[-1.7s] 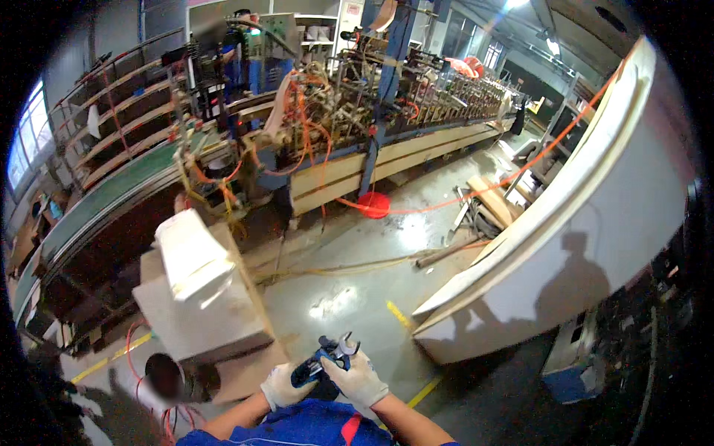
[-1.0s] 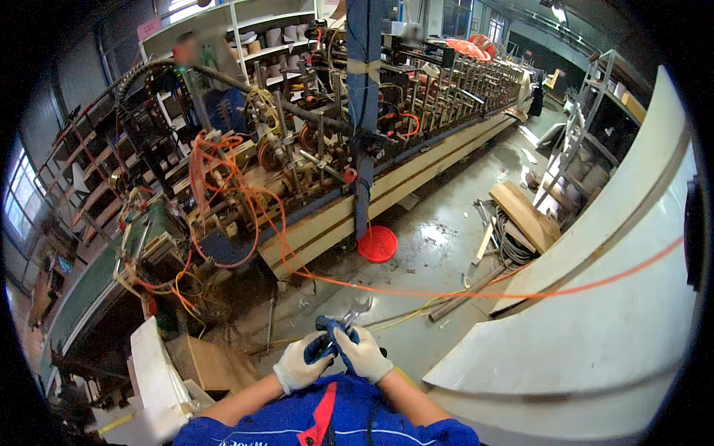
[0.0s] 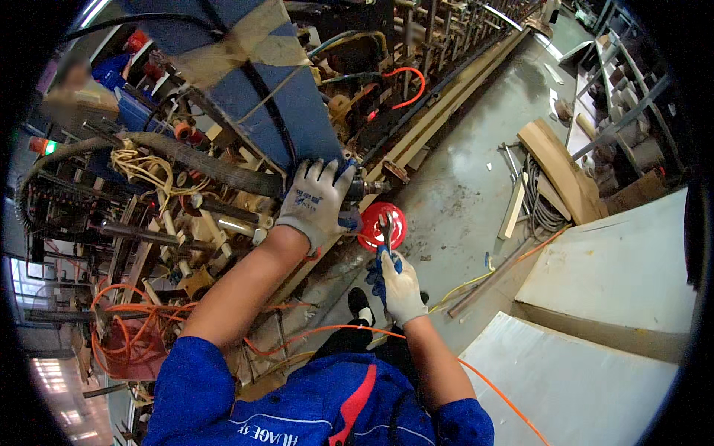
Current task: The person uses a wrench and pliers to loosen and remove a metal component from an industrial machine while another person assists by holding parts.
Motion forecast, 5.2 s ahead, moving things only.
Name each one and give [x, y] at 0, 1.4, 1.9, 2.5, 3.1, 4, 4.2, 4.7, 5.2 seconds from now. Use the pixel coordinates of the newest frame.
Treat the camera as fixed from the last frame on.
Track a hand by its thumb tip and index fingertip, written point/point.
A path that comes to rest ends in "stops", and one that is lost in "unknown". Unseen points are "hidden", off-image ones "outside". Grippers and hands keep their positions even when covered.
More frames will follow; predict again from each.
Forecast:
silver open-end wrench: [387, 254] [380, 227] [376, 225] [349, 231] [368, 222] [390, 230] [382, 232] [369, 249] [361, 249]
thick gray hose with metal nozzle head: [324, 191] [341, 196] [341, 197] [331, 194] [344, 194] [365, 181] [349, 180] [334, 190] [339, 202]
left hand: [345, 221]/[348, 165] [358, 218]/[349, 180] [359, 204]/[352, 185] [360, 209]/[345, 185] [364, 210]/[361, 190] [413, 240]/[399, 224] [397, 245]/[383, 233] [383, 250]/[375, 244] [367, 272]/[358, 260]
right hand: [383, 254]/[378, 261] [373, 232]/[369, 248] [368, 230]/[370, 242] [349, 231]/[346, 234] [365, 226]/[366, 229] [394, 214]/[385, 208] [366, 213]/[359, 211] [388, 161]/[375, 165] [384, 181]/[380, 186]

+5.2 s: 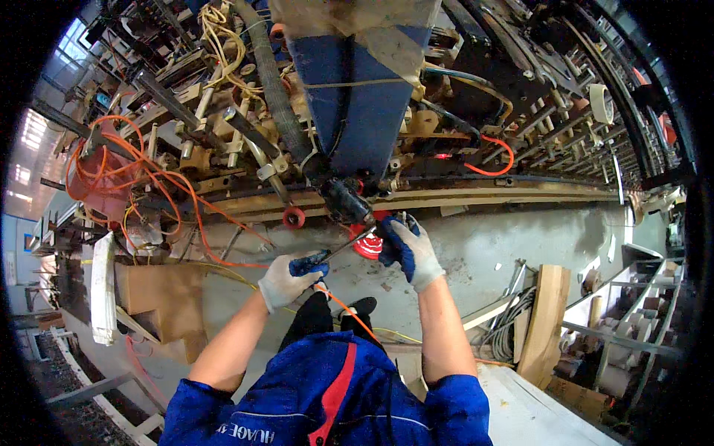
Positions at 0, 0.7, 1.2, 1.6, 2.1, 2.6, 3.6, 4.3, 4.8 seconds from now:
silver open-end wrench: [330, 254] [341, 267] [330, 255] [318, 277] [333, 263] [330, 258] [342, 242] [354, 246] [353, 248]
thick gray hose with metal nozzle head: [346, 203] [346, 203] [350, 204] [361, 203] [347, 203] [344, 201] [344, 197] [352, 200] [354, 194]
left hand: [320, 276]/[321, 260] [332, 289]/[332, 279] [317, 277]/[314, 273] [301, 302]/[306, 286] [322, 284]/[326, 275] [318, 281]/[321, 280] [322, 266]/[330, 270] [358, 204]/[379, 218] [362, 197]/[379, 213]
right hand: [394, 219]/[388, 219] [403, 217]/[389, 219] [393, 226]/[391, 220] [401, 220]/[400, 210] [395, 221]/[392, 212] [392, 221]/[391, 214] [333, 254]/[327, 244] [347, 254]/[343, 248] [338, 265]/[329, 266]

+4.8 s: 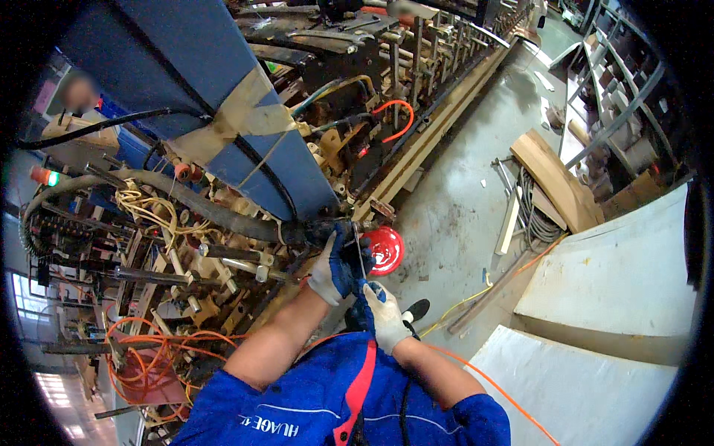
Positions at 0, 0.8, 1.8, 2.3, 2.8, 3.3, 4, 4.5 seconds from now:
silver open-end wrench: [363, 268] [359, 273] [355, 304] [330, 329] [297, 351] [312, 344] [321, 337] [330, 325]
thick gray hose with metal nozzle head: [329, 233] [328, 232] [327, 237] [306, 252] [276, 259] [288, 263] [293, 251] [300, 223]
left hand: [335, 229]/[356, 228] [365, 247]/[341, 216] [364, 263]/[346, 230] [343, 291]/[332, 243] [312, 303]/[307, 256] [319, 316]/[312, 260] [316, 311]/[319, 244] [322, 281]/[332, 219]
right hand: [364, 287]/[360, 295] [361, 280]/[354, 288] [344, 317]/[337, 313] [311, 355]/[309, 342] [326, 354]/[313, 337] [299, 375]/[288, 355] [298, 364]/[288, 357] [308, 352]/[296, 344]

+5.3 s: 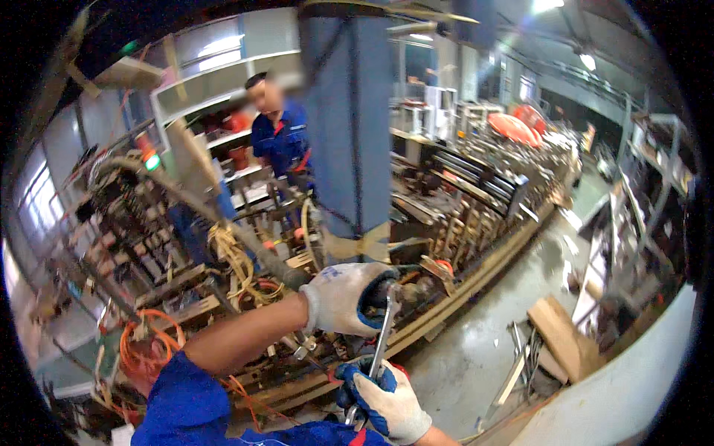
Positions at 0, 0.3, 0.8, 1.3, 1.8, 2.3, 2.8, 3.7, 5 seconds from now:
silver open-end wrench: [378, 355] [318, 352] [229, 274] [213, 274] [205, 269] [220, 274] [230, 280] [231, 286] [352, 375]
thick gray hose with metal nozzle head: [359, 295] [326, 283] [251, 228] [256, 224] [251, 218] [248, 226] [235, 233] [218, 242] [345, 319]
left hand: [383, 327]/[391, 272] [341, 316]/[351, 254] [229, 329]/[227, 276] [218, 309]/[214, 264] [216, 306]/[219, 270] [215, 314]/[214, 258] [194, 320]/[207, 258] [198, 313]/[230, 230] [356, 343]/[362, 296]
right hand: [351, 377]/[345, 373] [275, 367]/[275, 361] [198, 283]/[206, 280] [186, 267]/[187, 270] [180, 265]/[184, 267] [194, 275]/[195, 272] [202, 291]/[203, 282] [202, 286]/[201, 282] [349, 377]/[347, 366]

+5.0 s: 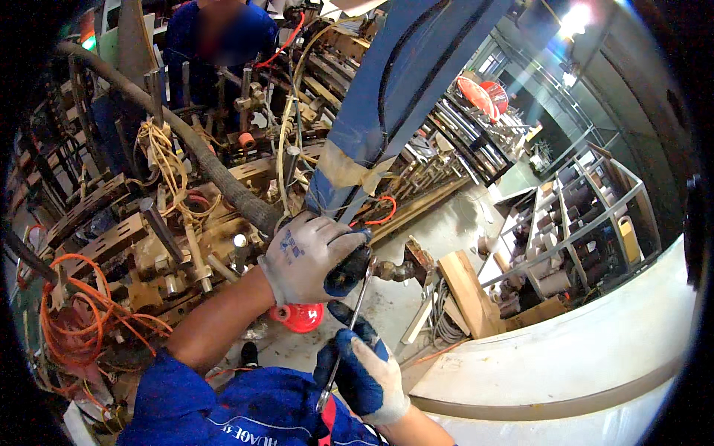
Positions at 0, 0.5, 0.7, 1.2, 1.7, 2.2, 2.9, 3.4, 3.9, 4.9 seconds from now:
silver open-end wrench: [349, 330] [334, 335] [336, 342] [407, 340] [409, 310] [363, 346] [342, 341] [347, 322] [334, 318] [329, 326]
thick gray hose with metal nozzle head: [335, 261] [330, 265] [317, 271] [316, 264] [320, 268] [324, 259] [328, 258] [333, 255] [327, 259] [340, 265]
left hand: [345, 290]/[362, 236] [343, 296]/[358, 243] [328, 303]/[347, 247] [333, 296]/[346, 241] [329, 301]/[350, 242] [334, 290]/[353, 240] [338, 285]/[357, 237] [342, 281]/[359, 236] [336, 283]/[357, 240] [353, 293]/[352, 276]
right hand: [354, 335]/[336, 317] [359, 313]/[344, 312] [330, 349]/[320, 344] [395, 346]/[393, 324] [413, 311]/[423, 294] [354, 354]/[354, 339] [334, 345]/[327, 338] [340, 324]/[332, 322] [344, 304]/[323, 305] [328, 321]/[322, 307]

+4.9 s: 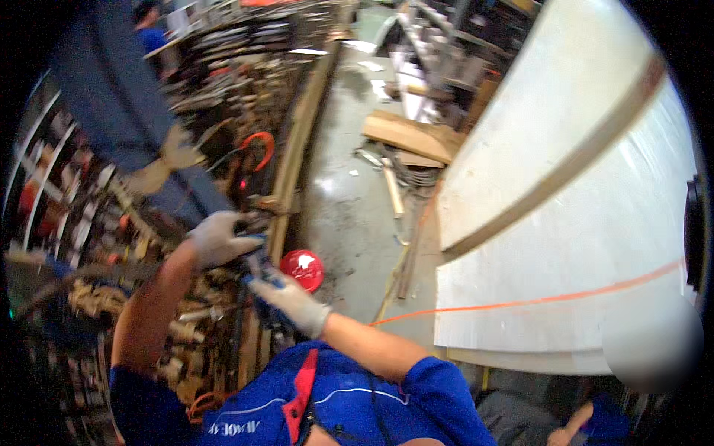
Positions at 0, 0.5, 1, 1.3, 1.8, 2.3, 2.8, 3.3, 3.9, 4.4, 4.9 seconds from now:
silver open-end wrench: [266, 284] [251, 284] [238, 261] [247, 265] [308, 286] [311, 299] [281, 295] [293, 301] [330, 316] [328, 318] [328, 305]
thick gray hose with metal nozzle head: [234, 232] [221, 228] [218, 201] [225, 204] [264, 231] [253, 238] [217, 236] [228, 246] [260, 246] stops
left hand: [261, 241]/[254, 228] [240, 228]/[231, 216] [236, 201]/[228, 185] [245, 203]/[239, 188] [309, 236]/[290, 216] [290, 241]/[284, 232] [259, 229]/[250, 228] [261, 240]/[250, 240] [299, 258]/[278, 248] [289, 259]/[279, 243] [303, 266]/[284, 243]
right hand: [255, 283]/[250, 275] [252, 313]/[249, 289] [407, 375]/[424, 359] [496, 419]/[522, 412] [363, 331]/[358, 306] [312, 314]/[305, 300] [293, 318]/[285, 295] [294, 327]/[286, 307] [329, 333]/[322, 306] stops

